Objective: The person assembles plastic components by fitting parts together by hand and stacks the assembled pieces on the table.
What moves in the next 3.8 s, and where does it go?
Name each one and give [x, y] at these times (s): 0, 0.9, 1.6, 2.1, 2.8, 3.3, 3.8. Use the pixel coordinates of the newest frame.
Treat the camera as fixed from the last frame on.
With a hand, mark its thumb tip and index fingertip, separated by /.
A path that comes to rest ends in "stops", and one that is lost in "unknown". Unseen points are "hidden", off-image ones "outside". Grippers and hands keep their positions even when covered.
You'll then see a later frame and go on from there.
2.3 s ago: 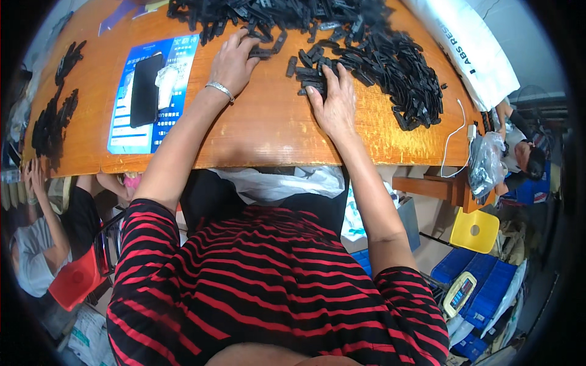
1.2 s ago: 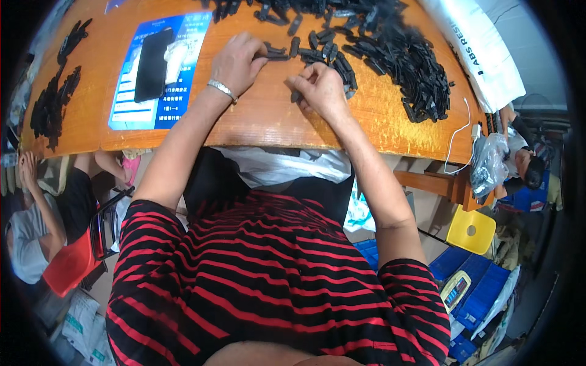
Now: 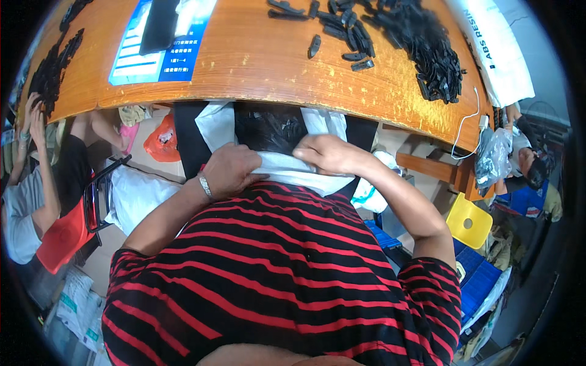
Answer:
white woven sack: [275, 151] [274, 153] [288, 148] [283, 145] stops
long black plastic shell: [287, 16] [287, 16] [287, 16] [287, 16] [290, 18] [289, 31] [300, 51]
small black plastic insert: [314, 46] [314, 46] [314, 46] [314, 46] [306, 48] [294, 55] [297, 57]
left hand: [266, 177]/[252, 170] [217, 119]/[209, 108] [202, 107]/[211, 107] [199, 102]/[201, 98] [276, 17]/[274, 11] [273, 30]/[266, 27] [288, 44]/[279, 43]
right hand: [294, 160]/[303, 164] [325, 142]/[323, 130] [375, 128]/[370, 123] [366, 122]/[361, 125] [312, 55]/[310, 47] [310, 41]/[315, 39] [306, 52]/[311, 58]

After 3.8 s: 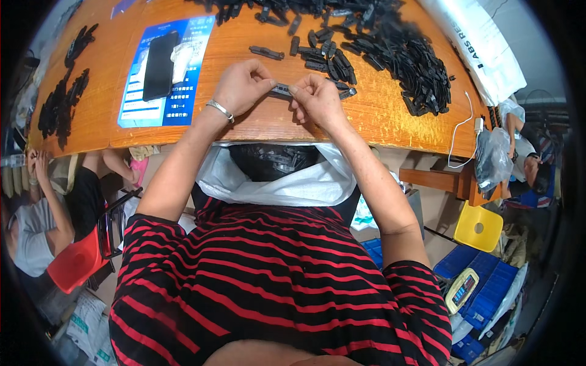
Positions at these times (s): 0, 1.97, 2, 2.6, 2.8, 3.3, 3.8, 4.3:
long black plastic shell: [282, 91] [281, 118] stops
long black plastic shell: [266, 52] [286, 73] [287, 75] [289, 94] [287, 95] [289, 116] stops
long black plastic shell: hidden hidden hidden hidden hidden hidden [276, 17] [280, 31]
small black plastic insert: hidden hidden hidden hidden hidden [313, 58] [289, 79] [289, 85]
left hand: [273, 83]/[265, 82] [279, 77]/[285, 73] [282, 80]/[288, 75] [278, 89]/[272, 90] [276, 89]/[268, 90] [270, 44]/[270, 38] [263, 27]/[268, 15] [273, 30]/[273, 21]
right hand: [290, 88]/[295, 93] [300, 85]/[299, 86] [302, 85]/[300, 86] [296, 92]/[305, 98] [294, 95]/[305, 97] [314, 77]/[318, 74] [295, 82]/[298, 78] [305, 67]/[307, 60]

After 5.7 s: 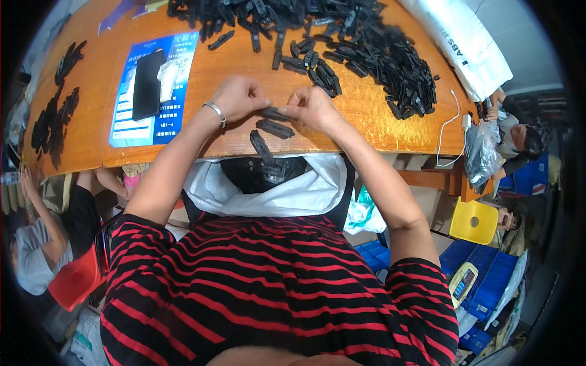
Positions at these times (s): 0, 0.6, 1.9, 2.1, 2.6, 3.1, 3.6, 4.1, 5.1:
small black plastic insert: [294, 69] [275, 83] hidden hidden hidden hidden hidden hidden hidden
long black plastic shell: hidden hidden [267, 83] [277, 82] [275, 88] [266, 112] stops
long black plastic shell: hidden hidden hidden hidden hidden [262, 31] [249, 52] [264, 73] [266, 102]
small black plastic insert: hidden hidden [275, 58] [275, 58] [275, 58] [270, 70] [264, 83] [268, 83] hidden
left hand: [265, 103]/[256, 102] [283, 39]/[277, 32] [274, 69]/[270, 75] [276, 68]/[270, 70] [268, 80]/[257, 79] [262, 40]/[256, 30] [248, 45]/[250, 39] [268, 59]/[266, 60] [255, 83]/[248, 79]
right hand: [281, 108]/[294, 107] [287, 90]/[285, 83] [280, 84]/[283, 79] [282, 83]/[287, 89] [278, 89]/[292, 95] [268, 61]/[280, 53] [268, 78]/[275, 79] [277, 72]/[283, 73] [283, 88]/[293, 89]

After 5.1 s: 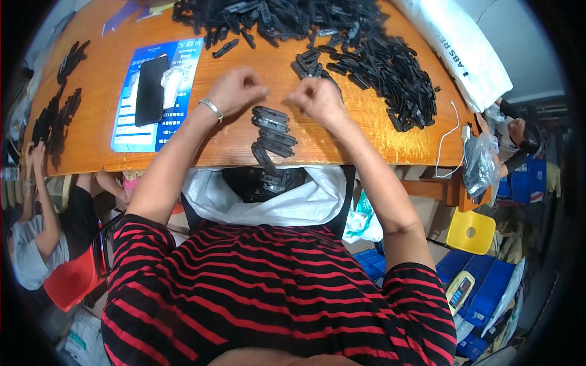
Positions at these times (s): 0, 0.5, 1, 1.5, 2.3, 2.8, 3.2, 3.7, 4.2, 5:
long black plastic shell: [225, 48] [234, 47] [268, 69] [280, 84] [277, 102] stops
small black plastic insert: [299, 70] [287, 65] [274, 87] [276, 88] hidden hidden hidden hidden hidden hidden
long black plastic shell: hidden hidden hidden hidden hidden [257, 34] [270, 50] [276, 76] [279, 76] [277, 98]
small black plastic insert: hidden hidden hidden hidden [326, 101] [304, 87] [269, 84] [270, 85] hidden hidden
left hand: [261, 92]/[255, 88] [229, 51]/[226, 44] [263, 68]/[262, 68] [271, 75]/[266, 76] [255, 74]/[253, 72] [245, 42]/[250, 34] [262, 58]/[258, 51] [266, 70]/[262, 70] [267, 73]/[260, 73] [266, 43]/[264, 38]
right hand: [289, 99]/[298, 100] [288, 69]/[289, 62] [282, 74]/[288, 69] [284, 80]/[292, 88] [325, 88]/[333, 90] [315, 93]/[314, 86] [281, 64]/[289, 49] [279, 78]/[285, 84] [279, 82]/[289, 90] [296, 60]/[297, 55]

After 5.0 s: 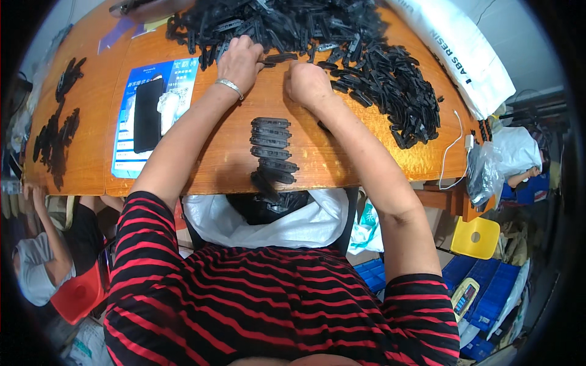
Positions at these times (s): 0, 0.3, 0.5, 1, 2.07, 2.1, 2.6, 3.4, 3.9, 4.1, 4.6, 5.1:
long black plastic shell: [266, 62] [258, 71] [259, 74] [275, 98] [277, 126] [272, 134] [272, 134] [272, 134] [272, 134] [272, 134] hidden hidden
long black plastic shell: hidden hidden hidden hidden hidden hidden [232, 42] [268, 82] [284, 106] [278, 105] [275, 127] [275, 127]
small black plastic insert: hidden hidden hidden hidden hidden hidden [313, 81] [272, 106] [278, 104] hidden hidden hidden
left hand: [261, 61]/[258, 56] [256, 71]/[249, 69] [264, 76]/[255, 76] [270, 92]/[265, 91] [264, 113]/[254, 112] [264, 115]/[255, 113] [232, 54]/[228, 44] [270, 72]/[269, 73] [272, 92]/[266, 93] [269, 95]/[262, 95] [209, 54]/[205, 47] [202, 63]/[201, 50]
right hand: [293, 78]/[294, 72] [280, 79]/[280, 78] [284, 90]/[281, 92] [289, 86]/[291, 91] [297, 112]/[302, 113] [302, 110]/[307, 110] [311, 87]/[318, 81] [273, 84]/[274, 80] [284, 97]/[292, 103] [282, 101]/[293, 107] [301, 83]/[310, 84] [302, 71]/[297, 65]

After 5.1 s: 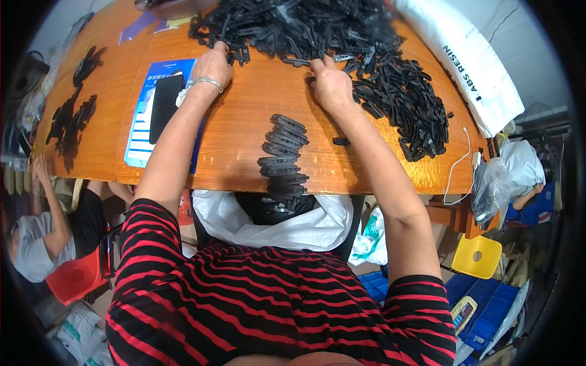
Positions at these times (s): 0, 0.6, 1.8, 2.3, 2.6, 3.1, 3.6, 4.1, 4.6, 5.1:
long black plastic shell: [226, 55] [268, 84] [289, 116] [282, 124] [282, 124] [282, 124] [282, 124] [282, 124] [290, 150] hidden
small black plastic insert: [313, 82] [277, 103] [288, 116] hidden hidden hidden hidden hidden hidden hidden
long black plastic shell: hidden hidden hidden hidden [245, 48] [265, 70] [277, 90] [281, 98] [286, 129] hidden
small black plastic insert: hidden hidden hidden [327, 85] [284, 94] [275, 102] [276, 96] hidden hidden hidden
left hand: [224, 63]/[224, 51] [266, 81]/[259, 71] [275, 107]/[265, 104] [242, 56]/[234, 46] [256, 53]/[237, 44] [261, 78]/[247, 65] [272, 81]/[269, 80] [271, 89]/[264, 92] [278, 121]/[271, 118] [255, 172]/[255, 170]
right hand: [320, 80]/[315, 73] [291, 106]/[290, 99] [288, 109]/[302, 110] [336, 85]/[332, 83] [293, 94]/[294, 90] [275, 85]/[280, 80] [288, 90]/[288, 94] [284, 97]/[290, 103] [293, 125]/[297, 125] [320, 189]/[323, 181]

